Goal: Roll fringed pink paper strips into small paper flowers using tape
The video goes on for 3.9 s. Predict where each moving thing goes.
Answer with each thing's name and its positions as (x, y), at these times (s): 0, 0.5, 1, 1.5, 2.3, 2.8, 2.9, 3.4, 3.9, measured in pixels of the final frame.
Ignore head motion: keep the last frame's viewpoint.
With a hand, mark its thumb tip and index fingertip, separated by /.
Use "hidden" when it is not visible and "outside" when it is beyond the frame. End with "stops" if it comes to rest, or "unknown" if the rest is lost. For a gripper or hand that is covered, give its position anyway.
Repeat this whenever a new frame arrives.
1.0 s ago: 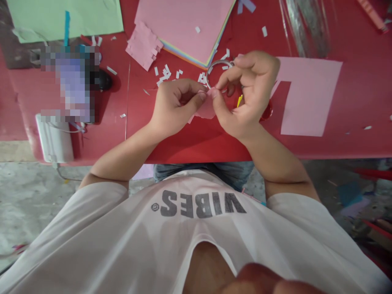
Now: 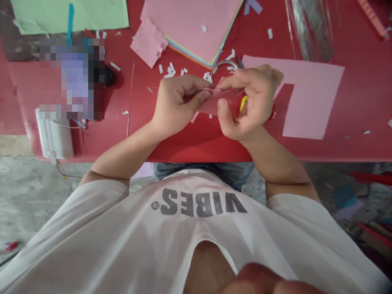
fringed pink woven paper piece: (213, 100) (211, 97) (210, 97) (209, 97) (210, 97) (209, 84) stops
left hand: (213, 93)/(214, 92) (216, 97)/(217, 89) (214, 94)/(218, 89) (212, 95)/(217, 90) (209, 90)/(202, 91) (198, 74)/(200, 68) (197, 74)/(199, 71) (209, 78)/(205, 83) (204, 80)/(204, 79)
right hand: (220, 104)/(226, 75) (216, 102)/(214, 90) (218, 100)/(215, 92) (214, 100)/(214, 95) (216, 101)/(227, 69) (221, 89)/(240, 53) (222, 88)/(241, 53) (228, 87)/(242, 49) (226, 78)/(226, 84)

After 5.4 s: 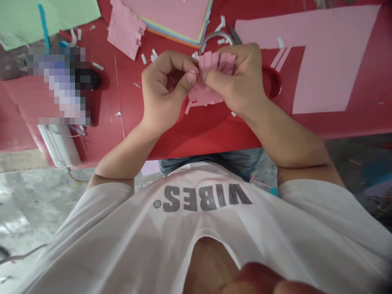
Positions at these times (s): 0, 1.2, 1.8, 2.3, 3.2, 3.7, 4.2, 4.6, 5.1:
fringed pink woven paper piece: (209, 79) (215, 81) (214, 84) (214, 85) (207, 70) (203, 63) (205, 61) (205, 60) (194, 56)
left hand: (197, 85)/(196, 72) (196, 92)/(200, 79) (192, 88)/(186, 80) (193, 94)/(187, 81) (190, 83)/(187, 52) (193, 91)/(187, 57) (187, 97)/(181, 52) (184, 70)/(180, 56) (190, 86)/(182, 61)
right hand: (201, 72)/(226, 84) (208, 72)/(230, 84) (216, 76)/(233, 81) (213, 78)/(219, 81) (212, 57)/(209, 65) (218, 49)/(225, 72) (219, 46)/(229, 67) (219, 44)/(228, 67) (203, 81)/(204, 41)

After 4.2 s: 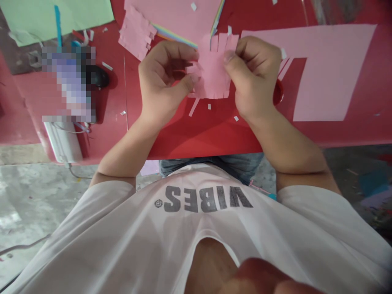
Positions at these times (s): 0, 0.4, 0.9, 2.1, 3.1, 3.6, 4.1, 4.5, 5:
fringed pink woven paper piece: (213, 67) (213, 66) (204, 62) (207, 87) (212, 68) (215, 76) (219, 76) (218, 73) (212, 70)
left hand: (194, 99)/(190, 57) (193, 74)/(190, 61) (197, 90)/(191, 66) (212, 92)/(204, 86) (200, 91)/(186, 70) (201, 111)/(194, 74) (205, 117)/(200, 79) (204, 95)/(200, 73) (194, 69)/(191, 60)
right hand: (228, 54)/(236, 74) (228, 52)/(235, 74) (210, 85)/(215, 49) (210, 85)/(216, 84) (224, 73)/(232, 25) (229, 71)/(230, 64) (236, 63)/(229, 59) (223, 64)/(226, 59) (209, 79)/(220, 74)

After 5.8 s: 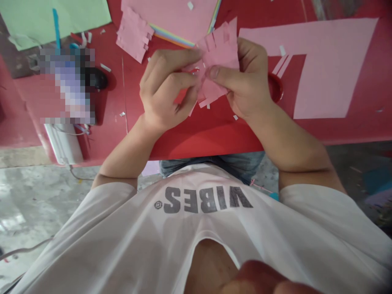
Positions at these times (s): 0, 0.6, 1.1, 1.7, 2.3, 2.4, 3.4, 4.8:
fringed pink woven paper piece: (217, 63) (216, 63) (212, 68) (211, 71) (208, 64) (209, 63) (200, 74) (197, 66)
left hand: (199, 87)/(200, 84) (200, 93)/(194, 79) (191, 79)/(188, 69) (189, 85)/(177, 58) (199, 97)/(192, 80) (200, 88)/(191, 80) (197, 70)/(194, 73) (190, 58)/(189, 69)
right hand: (209, 73)/(213, 61) (210, 75)/(219, 72) (209, 77)/(223, 75) (208, 78)/(226, 80) (212, 64)/(219, 76) (214, 60)/(223, 83) (210, 65)/(209, 79) (206, 64)/(207, 63)

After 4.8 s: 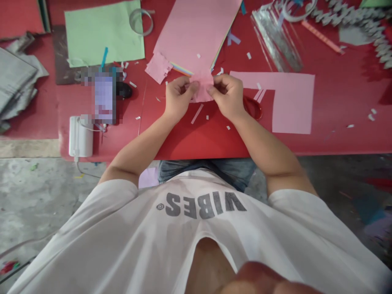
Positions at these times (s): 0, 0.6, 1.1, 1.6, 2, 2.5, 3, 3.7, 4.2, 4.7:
fringed pink woven paper piece: (202, 87) (203, 91) (188, 78) (185, 77) (195, 86) (204, 102) (207, 110) (208, 114) stops
narrow pink paper strip: (197, 114) (197, 114) (197, 114) (193, 129) (200, 150) (200, 76) (205, 80) (206, 95) (204, 96) (203, 96)
left hand: (198, 82)/(196, 89) (203, 90)/(201, 85) (184, 71)/(184, 74) (183, 72)/(182, 70) (192, 81)/(195, 80) (205, 99)/(206, 97) (208, 106)/(210, 107) (210, 111)/(203, 114) (208, 112)/(205, 113) (208, 111)/(206, 109)
right hand: (209, 86)/(209, 87) (209, 85)/(208, 89) (208, 90)/(208, 88) (192, 155)/(189, 142) (205, 160)/(201, 161) (209, 76)/(208, 74) (209, 88)/(209, 86) (205, 94)/(204, 93) stops

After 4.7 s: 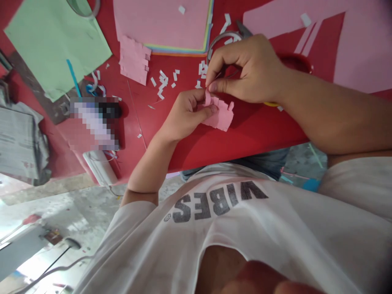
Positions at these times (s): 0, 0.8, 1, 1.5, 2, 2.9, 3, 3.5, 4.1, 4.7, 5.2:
fringed pink woven paper piece: (217, 114) (217, 113) (218, 115) (214, 107) (212, 102) (210, 103) (211, 104) (214, 106) (210, 94) (210, 99) (211, 99)
narrow pink paper strip: (208, 97) (205, 100) (205, 102) (202, 95) (202, 92) (207, 88) (209, 86) (211, 86) (212, 75) (207, 82) (209, 82)
left hand: (219, 108)/(216, 106) (217, 106)/(212, 103) (218, 107)/(215, 104) (217, 102)/(210, 94) (214, 94)/(207, 91) (214, 94)/(206, 88) (211, 95)/(206, 88) (209, 93)/(207, 88) (200, 86)/(201, 78) (198, 85)/(201, 85) (201, 90)/(201, 80)
right hand: (210, 89)/(207, 86) (210, 91)/(210, 88) (210, 95)/(209, 91) (216, 84)/(209, 85) (221, 82)/(207, 84) (215, 93)/(203, 71) (216, 91)/(204, 67) (218, 90)/(208, 64) (214, 82)/(210, 81) (212, 88)/(208, 84) (209, 90)/(206, 65)

